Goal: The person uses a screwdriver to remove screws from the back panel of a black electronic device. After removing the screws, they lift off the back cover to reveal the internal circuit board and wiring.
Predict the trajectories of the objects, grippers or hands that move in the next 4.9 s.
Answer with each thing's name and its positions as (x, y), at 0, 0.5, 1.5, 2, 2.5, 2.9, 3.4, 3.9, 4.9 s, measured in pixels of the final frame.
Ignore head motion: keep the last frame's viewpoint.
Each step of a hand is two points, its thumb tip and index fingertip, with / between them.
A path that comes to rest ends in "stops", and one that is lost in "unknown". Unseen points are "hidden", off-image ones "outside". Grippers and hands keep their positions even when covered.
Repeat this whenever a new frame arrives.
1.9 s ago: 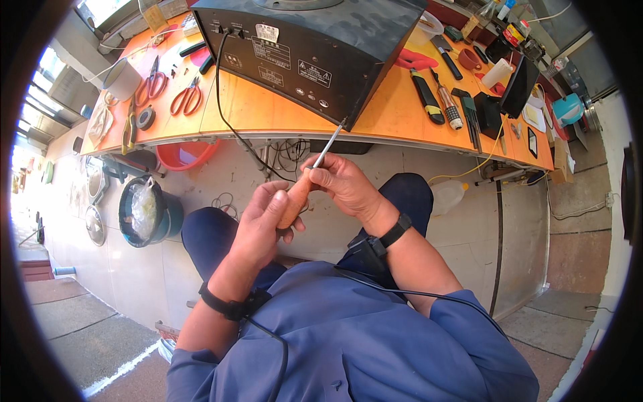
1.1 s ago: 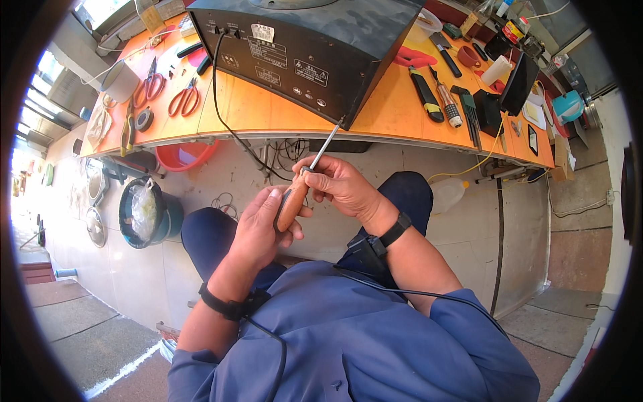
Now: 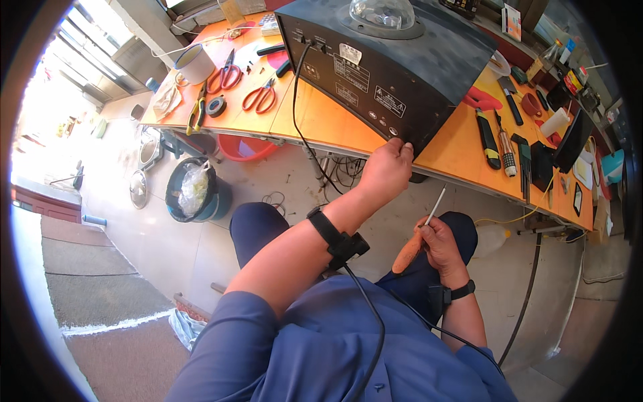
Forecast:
orange-handled screwdriver: (419, 234) (418, 235) (419, 232) (418, 231) (417, 233) (393, 232) (349, 203) (357, 189) (355, 185)
left hand: (412, 145)/(408, 158) (411, 147)/(406, 159) (410, 146)/(413, 159) (409, 148)/(414, 160) (328, 157)/(333, 168) (234, 85)/(241, 90) (327, 230)/(327, 210) (347, 226)/(337, 199) (344, 224)/(335, 195)
right hand: (421, 226)/(415, 229) (423, 224)/(416, 225) (424, 220)/(414, 227) (424, 219)/(413, 227) (421, 221)/(411, 228) (395, 220)/(389, 226) (354, 195)/(346, 192) (369, 163)/(356, 176) (366, 160)/(353, 171)

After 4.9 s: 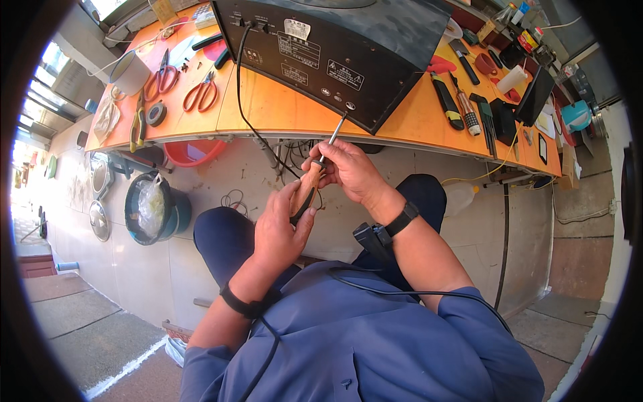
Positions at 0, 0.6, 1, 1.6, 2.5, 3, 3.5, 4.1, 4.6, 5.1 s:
left hand: (313, 212)/(298, 183) (302, 205)/(290, 178) (301, 197)/(297, 182) (295, 186)/(298, 187) (302, 187)/(294, 181) (286, 180)/(292, 172) (310, 195)/(295, 174) (291, 184)/(302, 181) (303, 195)/(298, 181) (293, 190)/(302, 188)

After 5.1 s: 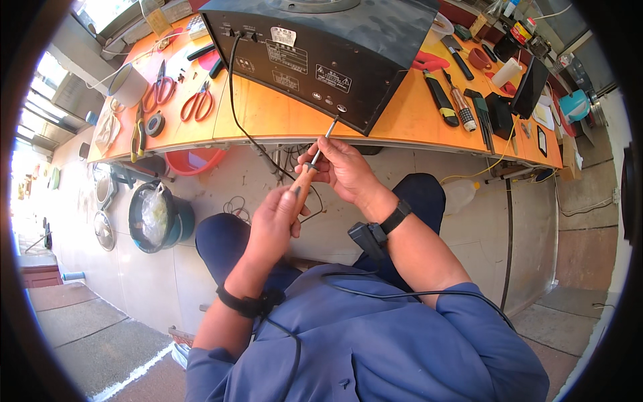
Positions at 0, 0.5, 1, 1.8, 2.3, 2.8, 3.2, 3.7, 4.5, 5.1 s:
orange-handled screwdriver: (309, 168) (307, 169) (307, 170) (302, 172) (300, 173) (298, 171) (297, 172) (297, 171) (301, 175) (304, 176)
left hand: (290, 194)/(300, 192) (295, 195)/(291, 186) (291, 196)/(287, 185) (287, 197)/(289, 192) (274, 193)/(286, 191) (277, 195)/(282, 191) (276, 195)/(282, 188) (276, 195)/(282, 189) (277, 196)/(289, 196) (279, 195)/(294, 198)
right hand: (324, 137)/(311, 151) (313, 161)/(300, 158) (310, 166)/(299, 162) (301, 168)/(292, 164) (301, 168)/(290, 166) (299, 165)/(289, 165) (297, 167)/(286, 165) (298, 165)/(286, 165) (301, 166)/(289, 165) (305, 172)/(292, 168)

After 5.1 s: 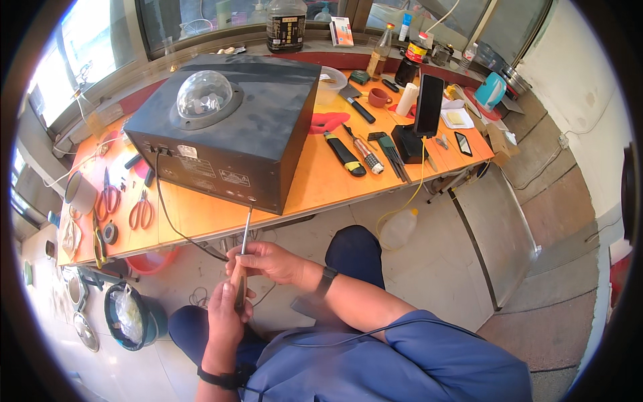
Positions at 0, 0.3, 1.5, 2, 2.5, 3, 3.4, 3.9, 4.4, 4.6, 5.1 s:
left hand: (225, 282)/(239, 281) (232, 284)/(236, 276) (231, 281)/(242, 276) (248, 288)/(231, 274) (239, 286)/(233, 269) (230, 278)/(242, 276) (236, 284)/(220, 273) (219, 278)/(230, 272) (223, 278)/(231, 272) (225, 281)/(238, 275) (220, 279)/(231, 274)

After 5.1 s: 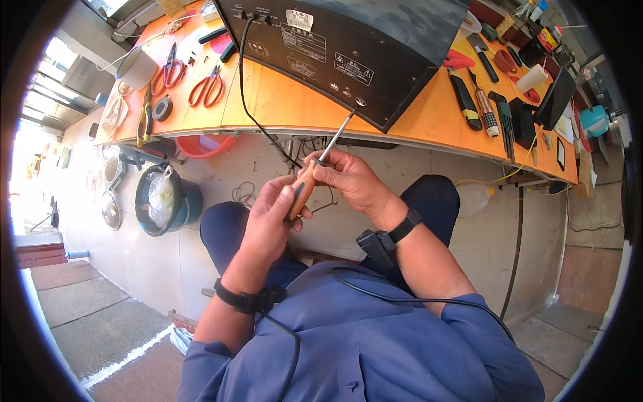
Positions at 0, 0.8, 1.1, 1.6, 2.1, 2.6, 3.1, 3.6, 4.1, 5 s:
orange-handled screwdriver: (315, 167) (311, 168) (316, 170) (360, 202) (371, 206) stops
left hand: (284, 184)/(297, 181) (275, 181)/(301, 188) (282, 180)/(306, 190) (343, 120)/(334, 110) (353, 116)/(342, 109) (355, 116)/(340, 110) (355, 114)/(341, 110) (354, 116)/(340, 112) (355, 116)/(343, 112) (240, 115)/(234, 118)
right hand: (315, 169)/(306, 162) (312, 164)/(302, 159) (313, 167)/(308, 167) (352, 200)/(352, 196) (367, 202)/(363, 200) (368, 200)/(363, 200) (368, 198)/(362, 200) stops

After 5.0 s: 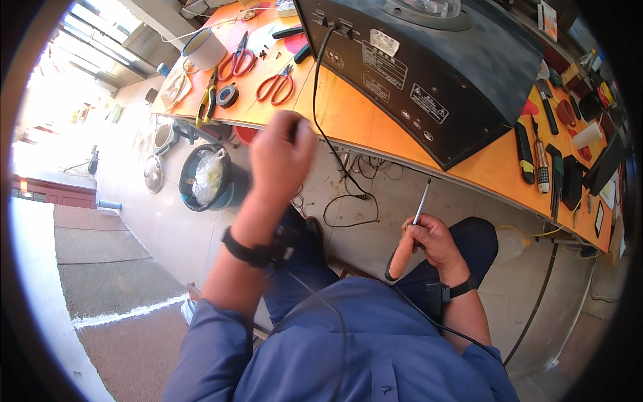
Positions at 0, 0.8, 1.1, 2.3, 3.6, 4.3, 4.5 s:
orange-handled screwdriver: (411, 233) (373, 218) (350, 209) (338, 147) (338, 146) (335, 140) (335, 139)
left hand: (308, 122)/(301, 122) (278, 180)/(278, 173) (333, 249)/(339, 227) (323, 183)/(316, 154) (324, 183)/(317, 152) (318, 176)/(313, 146) (320, 176)/(317, 146)
right hand: (410, 227)/(402, 229) (377, 210)/(367, 210) (352, 210)/(341, 201) (338, 143)/(326, 150) (341, 142)/(326, 150) (339, 142)/(323, 147) (351, 161)/(349, 149)

